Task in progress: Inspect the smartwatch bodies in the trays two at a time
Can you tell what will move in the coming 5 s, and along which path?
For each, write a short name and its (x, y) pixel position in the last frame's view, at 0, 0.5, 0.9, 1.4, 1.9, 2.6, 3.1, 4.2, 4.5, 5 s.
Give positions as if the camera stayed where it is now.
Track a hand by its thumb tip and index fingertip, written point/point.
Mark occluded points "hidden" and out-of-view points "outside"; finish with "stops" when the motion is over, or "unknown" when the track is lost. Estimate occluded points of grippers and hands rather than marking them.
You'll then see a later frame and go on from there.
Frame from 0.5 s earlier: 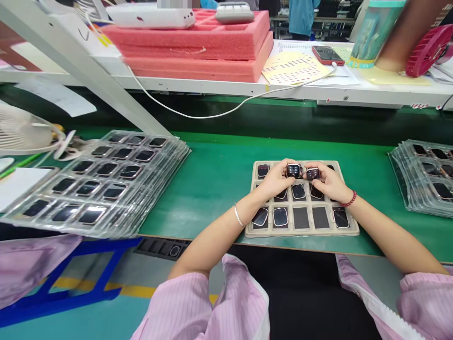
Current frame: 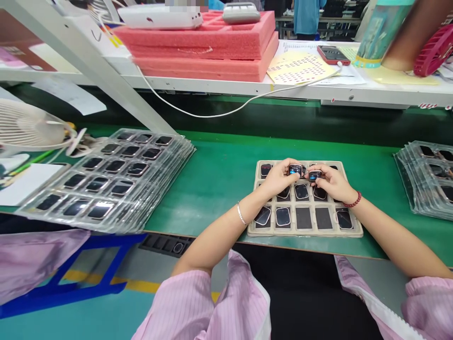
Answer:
right hand: (313, 181)/(307, 172) (316, 172)/(308, 171) (316, 170)/(310, 169) (314, 176)/(309, 170) (313, 177)/(308, 172) (314, 178)/(308, 169) stops

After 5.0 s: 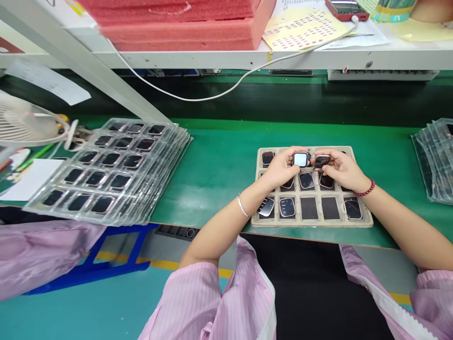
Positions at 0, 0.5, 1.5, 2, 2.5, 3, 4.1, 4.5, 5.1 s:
left hand: (298, 171)/(308, 153) (299, 170)/(309, 153) (302, 168)/(310, 151) (304, 168)/(310, 150) (309, 166)/(309, 153) (305, 153)/(307, 157) (308, 161)/(307, 157) (307, 159)/(305, 160) (304, 168)/(308, 155)
right hand: (320, 169)/(313, 156) (321, 168)/(313, 156) (319, 168)/(312, 154) (319, 170)/(313, 157) (320, 167)/(313, 157) (320, 162)/(319, 163) (317, 171)/(315, 165) (318, 165)/(316, 166) (319, 171)/(315, 162)

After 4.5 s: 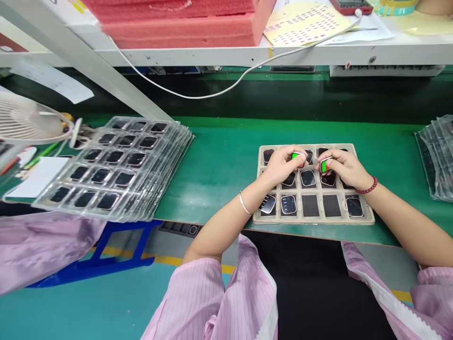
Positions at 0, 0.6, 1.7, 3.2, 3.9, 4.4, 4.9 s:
smartwatch body: (299, 159) (301, 158) (301, 158) (296, 142) (305, 157) stops
smartwatch body: (326, 165) (325, 163) (324, 162) (339, 142) (327, 160) stops
left hand: (309, 157)/(306, 159) (305, 166)/(309, 153) (304, 164)/(309, 153) (289, 134)/(309, 149) (305, 167)/(312, 150) stops
right hand: (320, 163)/(318, 164) (320, 169)/(316, 160) (322, 168)/(315, 157) (347, 135)/(324, 150) (319, 168)/(317, 157) (318, 171)/(315, 159) (319, 171)/(315, 160)

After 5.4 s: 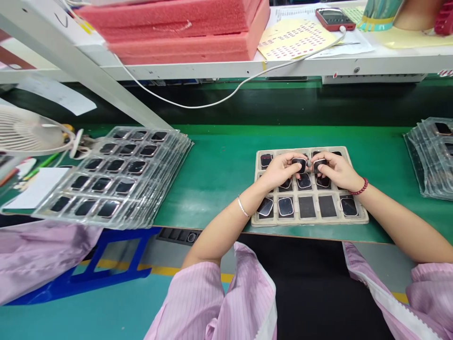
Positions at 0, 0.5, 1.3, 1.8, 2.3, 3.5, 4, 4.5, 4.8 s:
smartwatch body: (299, 165) (299, 164) (300, 161) (309, 299) (286, 252) (298, 171) (234, 242) (290, 160) (300, 159)
smartwatch body: (320, 166) (319, 166) (320, 166) (321, 165) (330, 192) (321, 167) (338, 160) (364, 150) (315, 155)
left hand: (303, 167)/(307, 160) (301, 170)/(308, 158) (300, 172)/(307, 154) outside/(349, 271) (266, 283)/(295, 209) (302, 178)/(305, 165) (244, 232)/(277, 160) (286, 197)/(297, 143) (303, 161)/(307, 154)
right hand: (316, 170)/(310, 164) (315, 172)/(310, 165) (316, 174)/(312, 165) (319, 162)/(311, 158) (343, 182)/(318, 179) (318, 171)/(311, 159) unknown

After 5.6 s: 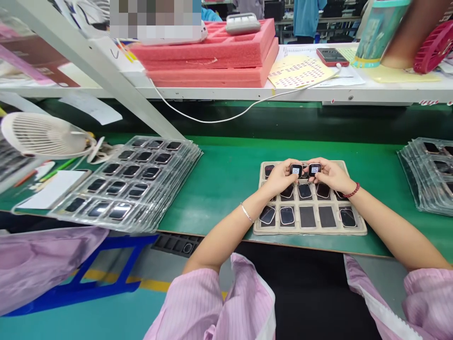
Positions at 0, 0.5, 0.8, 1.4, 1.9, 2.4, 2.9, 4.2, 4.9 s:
smartwatch body: (297, 171) (300, 167) (303, 171) (303, 172) (300, 168) (294, 167) (310, 215) stops
left hand: (299, 177)/(302, 166) (302, 169)/(303, 155) (305, 175)/(303, 160) (305, 174)/(302, 162) (302, 170)/(300, 162) (297, 175)/(300, 160) (314, 209)/(314, 212) (311, 225)/(312, 219) (310, 224)/(314, 220)
right hand: (312, 177)/(306, 165) (315, 170)/(308, 157) (313, 175)/(306, 165) (313, 175)/(305, 165) (314, 170)/(307, 161) (313, 177)/(305, 164) (319, 166)/(312, 157) (317, 168)/(309, 161) (318, 167)/(312, 158)

